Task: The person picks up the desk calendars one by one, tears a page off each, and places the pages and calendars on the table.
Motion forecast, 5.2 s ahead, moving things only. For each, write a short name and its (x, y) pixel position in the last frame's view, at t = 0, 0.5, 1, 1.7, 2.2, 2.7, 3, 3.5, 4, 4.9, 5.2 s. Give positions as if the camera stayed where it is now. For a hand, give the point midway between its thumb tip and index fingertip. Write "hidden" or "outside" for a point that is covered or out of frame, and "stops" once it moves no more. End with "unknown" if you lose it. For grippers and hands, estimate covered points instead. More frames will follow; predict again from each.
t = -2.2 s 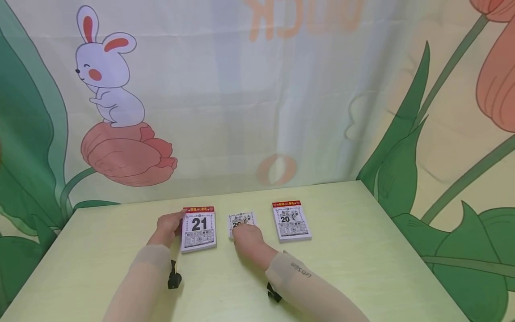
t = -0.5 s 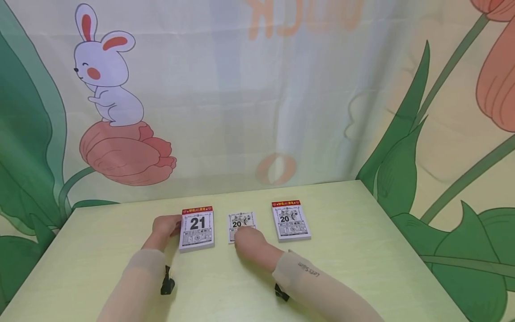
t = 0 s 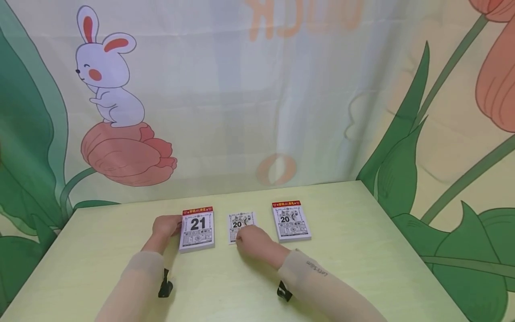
left hand: (185, 215) (185, 214) (190, 215) (211, 218) (229, 217) (244, 215) (251, 212) (258, 209) (263, 208) (270, 207) (271, 206)
right hand: (240, 236) (246, 226) (255, 226) (273, 224) (288, 217) (298, 210) (301, 205) stops

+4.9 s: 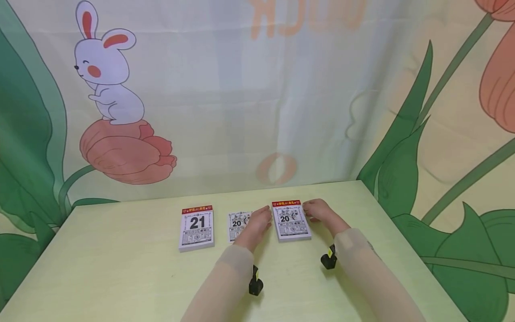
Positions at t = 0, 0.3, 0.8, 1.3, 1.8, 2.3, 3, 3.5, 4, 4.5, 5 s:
left hand: (270, 206) (271, 206) (269, 206) (270, 206) (271, 206) (270, 205) (273, 200) (274, 199) (276, 196) stops

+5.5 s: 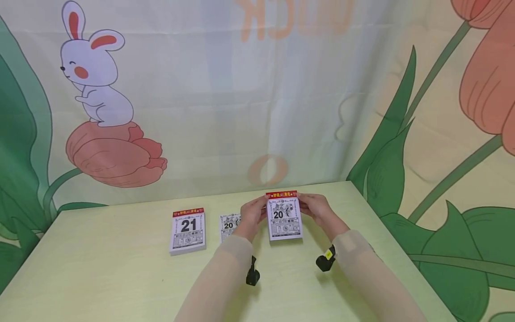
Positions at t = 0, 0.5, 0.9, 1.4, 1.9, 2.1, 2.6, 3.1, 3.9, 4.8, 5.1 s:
tear-off desk calendar with red header: (283, 215) (287, 212) (290, 210) stops
white calendar page numbered 20: (283, 216) (288, 214) (290, 212) stops
left hand: (267, 193) (270, 192) (273, 190) stops
right hand: (294, 192) (297, 190) (300, 187) (302, 185) (303, 184) (305, 184) (313, 190) (314, 200) (302, 217) (287, 229) (286, 229)

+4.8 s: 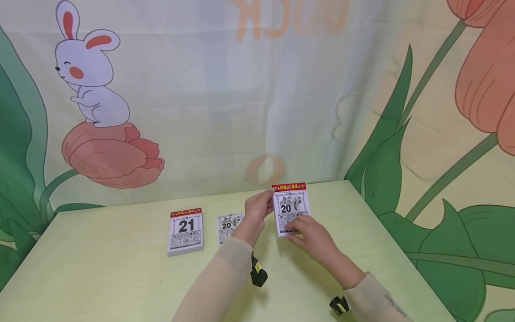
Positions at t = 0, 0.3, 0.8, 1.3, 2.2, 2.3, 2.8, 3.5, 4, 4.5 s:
white calendar page numbered 20: (291, 211) (291, 211) (291, 212) (292, 211) (291, 210) (291, 210) (293, 210) (295, 208) (298, 207) (304, 205)
right hand: (285, 229) (284, 229) (284, 225) (287, 223) (288, 223) (289, 223) (293, 222) (299, 219) (305, 217) (311, 213)

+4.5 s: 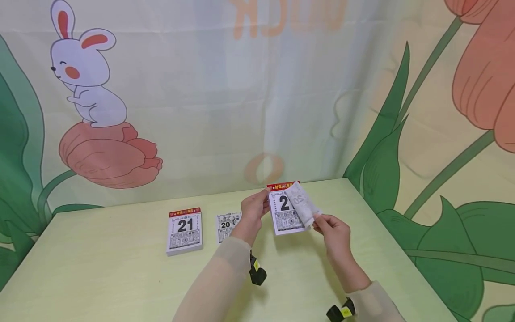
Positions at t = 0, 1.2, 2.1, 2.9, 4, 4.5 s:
white calendar page numbered 20: (303, 204) (311, 203) (313, 204) (319, 201) (324, 200) (326, 200)
right hand: (310, 212) (317, 211) (318, 213) (325, 210) (331, 208) (334, 208)

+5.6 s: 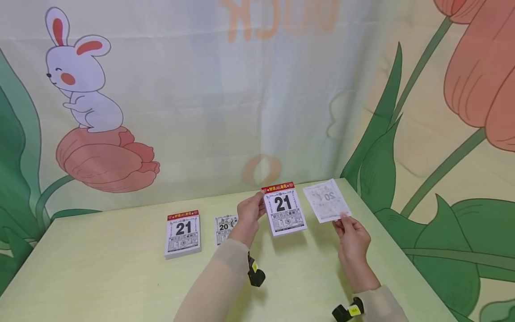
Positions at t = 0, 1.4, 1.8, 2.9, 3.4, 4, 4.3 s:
tear-off desk calendar with red header: (284, 208) (283, 208) (282, 210) (281, 212) (282, 215) stops
white calendar page numbered 20: (327, 200) (336, 195) (335, 195) (333, 200) (331, 199) (328, 203) (325, 205)
right hand: (334, 210) (344, 203) (344, 202) (335, 205) (334, 208) (332, 210) (329, 211)

